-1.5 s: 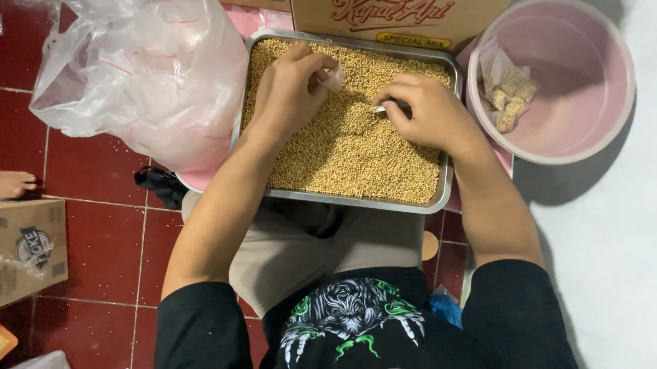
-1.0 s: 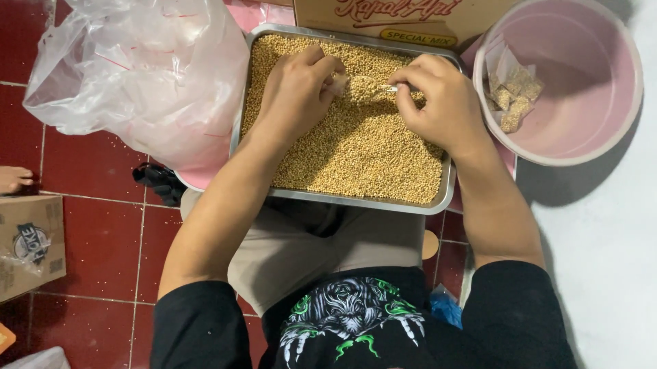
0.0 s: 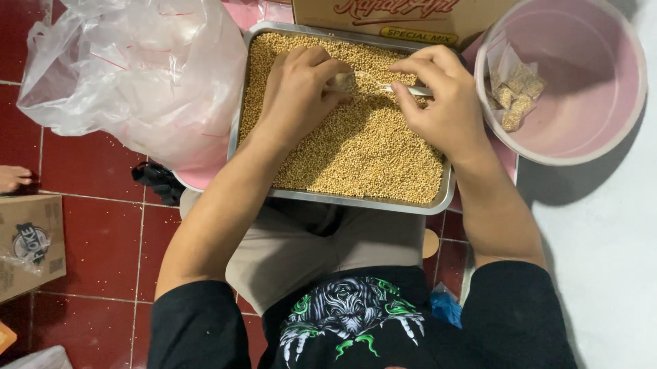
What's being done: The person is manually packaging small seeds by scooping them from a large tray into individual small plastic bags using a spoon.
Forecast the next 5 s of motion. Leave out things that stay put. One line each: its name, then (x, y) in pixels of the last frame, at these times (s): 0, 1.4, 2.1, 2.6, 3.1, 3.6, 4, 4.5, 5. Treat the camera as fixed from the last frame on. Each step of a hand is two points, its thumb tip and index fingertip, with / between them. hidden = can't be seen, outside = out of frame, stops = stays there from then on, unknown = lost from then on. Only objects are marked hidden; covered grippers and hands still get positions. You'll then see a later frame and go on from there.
white plastic spoon: (395, 89) (410, 71) (378, 94) stops
small clear plastic bag: (344, 84) (347, 81) (362, 83) (363, 87) (366, 89) (369, 93) (372, 96) (384, 90) hidden
left hand: (344, 96)/(347, 71) (356, 94)/(353, 67) (364, 86)/(367, 47) (361, 101)/(370, 64) (365, 86)/(358, 82) (368, 100)/(363, 94) (364, 100)/(362, 96) (373, 103)/(377, 73) (367, 82)/(375, 60)
right hand: (397, 85)/(394, 69) (416, 64)/(421, 58) (377, 94)/(379, 71) (378, 90)/(382, 84) (380, 89)/(381, 86) (379, 93)/(378, 95) (376, 96)/(375, 86) (405, 90)/(399, 81) (583, 33)/(583, 29)

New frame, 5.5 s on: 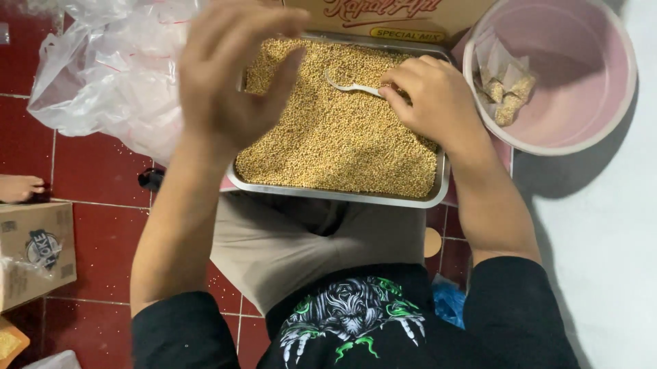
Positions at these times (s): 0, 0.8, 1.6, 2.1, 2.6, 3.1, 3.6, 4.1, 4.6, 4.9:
white plastic spoon: (368, 89) (365, 91) (370, 91) (383, 73) (418, 51) (388, 77) (389, 79) (405, 59) (402, 64) (399, 66)
small clear plastic bag: hidden hidden (119, 25) (332, 70) (339, 60) (339, 59) (337, 70) (337, 76) (340, 80) (342, 82)
left hand: (303, 42)/(305, 18) (165, 60)/(162, 61) (120, 27)/(103, 25) (322, 73)/(307, 71) (332, 62)/(331, 59) (338, 63)/(343, 58) (330, 72)/(335, 41) (332, 79)/(342, 60) (343, 88)/(349, 66) (351, 93)/(352, 64)
right hand: (387, 87)/(384, 78) (376, 98)/(376, 85) (378, 99)/(378, 84) (387, 78)/(384, 68) (418, 39)/(416, 40) (391, 67)/(385, 70) (401, 58)/(390, 68) (428, 38)/(418, 42) (418, 47)/(411, 51) (416, 49)/(408, 54)

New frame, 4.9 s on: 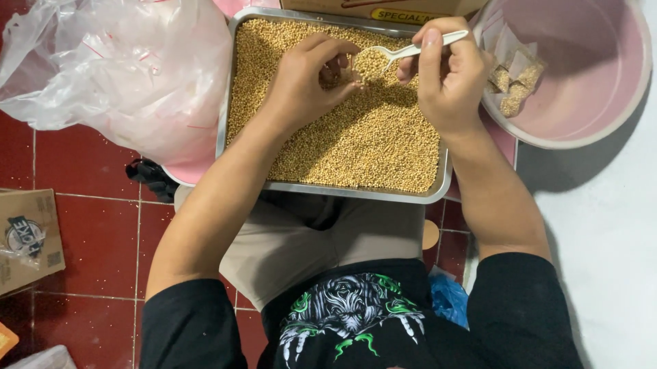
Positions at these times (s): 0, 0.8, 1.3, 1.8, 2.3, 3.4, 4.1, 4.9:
white plastic spoon: (409, 51) (402, 62) (399, 63) (414, 54) (412, 52) (371, 79) stops
small clear plastic bag: (344, 68) (347, 70) (348, 66) (345, 69) (346, 67) (360, 71) (366, 70) (368, 73)
left hand: (353, 79)/(355, 47) (360, 79)/(356, 54) (349, 72)/(355, 51) (351, 73)/(358, 53) (352, 73)/(354, 49) (365, 83)/(370, 33) (359, 69)/(353, 58) (363, 75)/(359, 68)
right hand: (427, 31)/(418, 37) (417, 56)/(410, 49) (408, 44)/(401, 49) (433, 40)/(431, 41) (429, 39)/(426, 42) (379, 75)/(378, 66) (383, 71)/(384, 65) (380, 77)/(380, 73)

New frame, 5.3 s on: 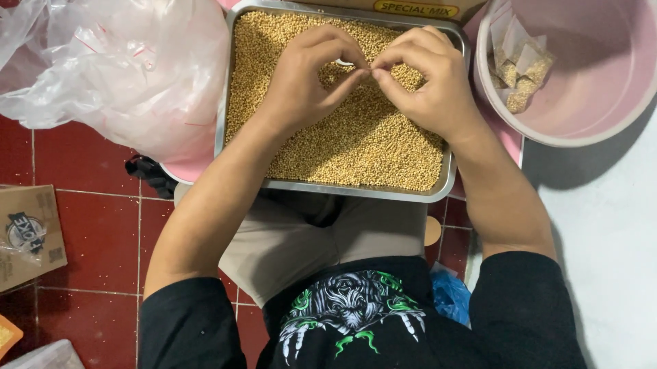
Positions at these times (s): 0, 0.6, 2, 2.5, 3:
small clear plastic bag: (370, 72) (378, 65) (529, 61) stops
left hand: (364, 74)/(359, 71) (360, 65)/(361, 44) (135, 53)/(105, 12) (148, 50)/(152, 39) (72, 2)/outside
right hand: (376, 74)/(376, 68) (390, 58)/(390, 59) (381, 83)/(374, 70) (381, 86)/(373, 71) (376, 79)/(375, 69)

